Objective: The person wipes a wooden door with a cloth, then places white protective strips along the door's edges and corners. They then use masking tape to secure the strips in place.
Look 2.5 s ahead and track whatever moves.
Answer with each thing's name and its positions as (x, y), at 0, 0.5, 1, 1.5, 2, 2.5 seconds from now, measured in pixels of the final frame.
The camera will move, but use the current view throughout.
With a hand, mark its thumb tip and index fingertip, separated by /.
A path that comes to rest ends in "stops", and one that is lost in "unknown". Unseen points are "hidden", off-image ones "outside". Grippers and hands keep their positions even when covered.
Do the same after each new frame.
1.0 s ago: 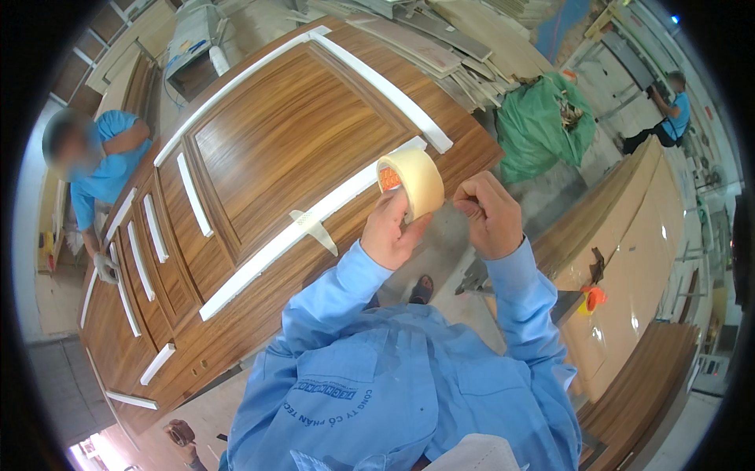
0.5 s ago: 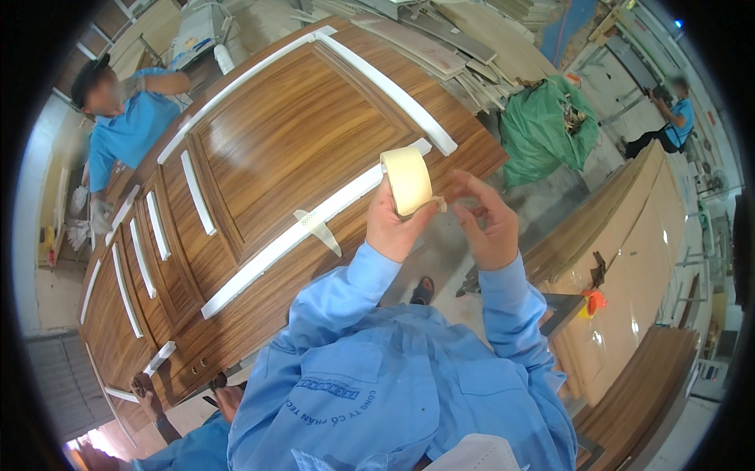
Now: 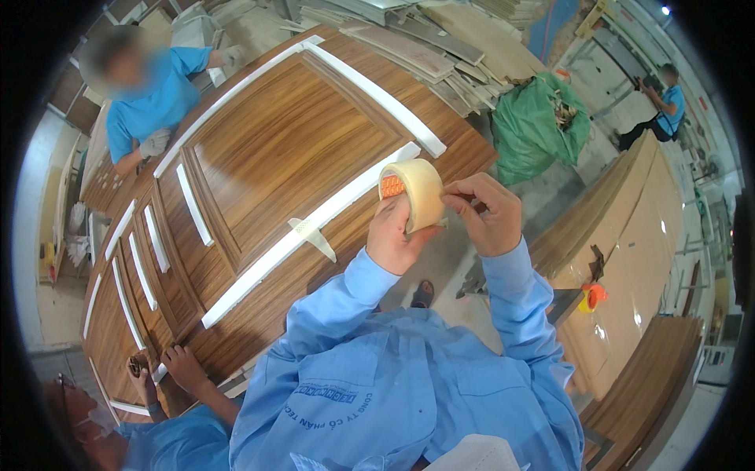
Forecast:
roll of masking tape: (413, 194) (409, 189) (413, 191) (408, 185) (391, 176) (351, 168)
left hand: (434, 230)/(429, 195) (436, 220)/(424, 186) (435, 226)/(433, 198) (431, 218)/(421, 182) (415, 204)/(402, 160) (340, 167)/(354, 145)
right hand: (450, 197)/(452, 189) (451, 208)/(454, 200) (451, 197)/(456, 189) (441, 202)/(446, 188) (419, 203)/(424, 188) (491, 184)/(495, 174)

